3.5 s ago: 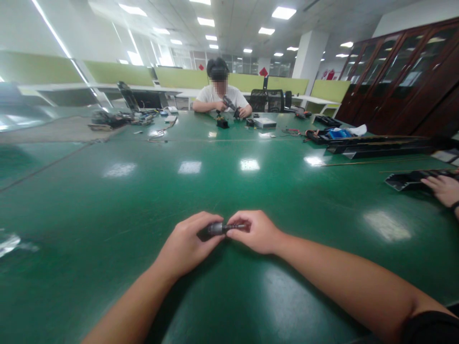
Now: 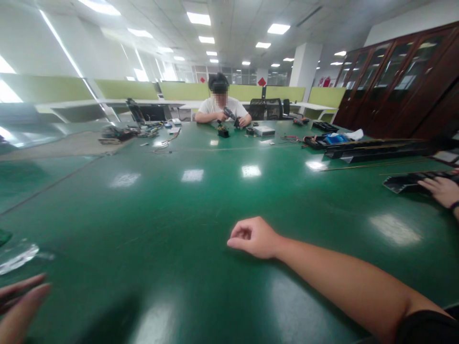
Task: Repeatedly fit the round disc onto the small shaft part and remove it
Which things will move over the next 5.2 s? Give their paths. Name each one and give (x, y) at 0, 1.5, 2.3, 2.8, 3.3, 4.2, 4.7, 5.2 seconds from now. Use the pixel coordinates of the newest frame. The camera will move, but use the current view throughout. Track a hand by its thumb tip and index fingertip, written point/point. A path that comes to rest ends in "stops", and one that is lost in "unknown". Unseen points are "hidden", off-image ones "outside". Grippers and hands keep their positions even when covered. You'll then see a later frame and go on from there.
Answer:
right hand: (227, 245)/(231, 243) (229, 243)/(230, 234) (230, 241)/(233, 224) (230, 239)/(232, 223) (230, 236)/(231, 221) (235, 239)/(233, 225) (235, 236)/(234, 230) (235, 237)/(235, 231)

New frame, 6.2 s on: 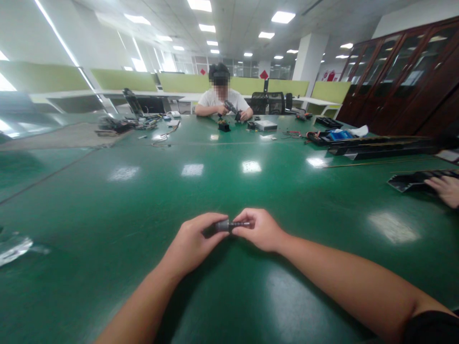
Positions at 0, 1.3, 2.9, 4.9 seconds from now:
small metal shaft part: (242, 225) (242, 220) (234, 228) hidden
left hand: (226, 232)/(228, 221) (220, 228)/(220, 215) unknown
right hand: (233, 232)/(234, 226) (235, 226)/(237, 222) (230, 235)/(232, 229) (225, 253)/(228, 248)

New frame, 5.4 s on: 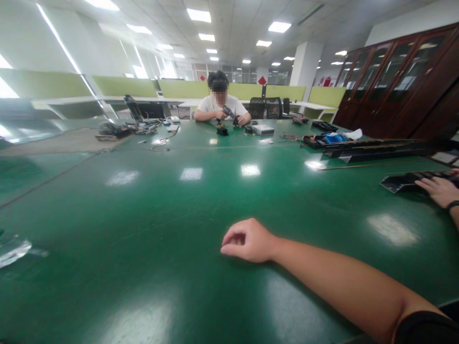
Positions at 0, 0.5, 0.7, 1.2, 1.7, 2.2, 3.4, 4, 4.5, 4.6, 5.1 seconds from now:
round metal disc part with dark stem: hidden (158, 230) (215, 221) (217, 235) (217, 235) (218, 234) (218, 231) stops
right hand: (220, 254)/(222, 249) (223, 248)/(224, 238) (229, 234)/(228, 222) (227, 239)/(228, 233) (224, 238)/(229, 234) (224, 239)/(228, 234) (224, 242)/(226, 234) (226, 239)/(226, 232) (227, 238)/(225, 231) (227, 237)/(225, 231) (227, 234)/(225, 230)

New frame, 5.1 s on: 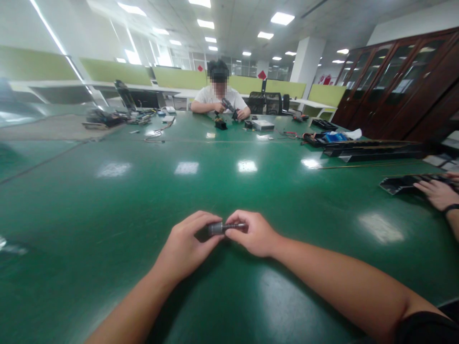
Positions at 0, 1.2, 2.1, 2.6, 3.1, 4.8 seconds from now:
round metal disc part with dark stem: (216, 228) (208, 222) hidden hidden hidden hidden
small metal shaft part: (236, 226) (236, 220) (228, 228) (226, 229) (224, 232) hidden
left hand: (222, 233)/(222, 224) (214, 230)/(214, 216) unknown
right hand: (228, 233)/(226, 229) (228, 226)/(231, 225) (223, 237)/(225, 232) (222, 239)/(224, 233) (221, 239)/(222, 237) (219, 251)/(221, 243)

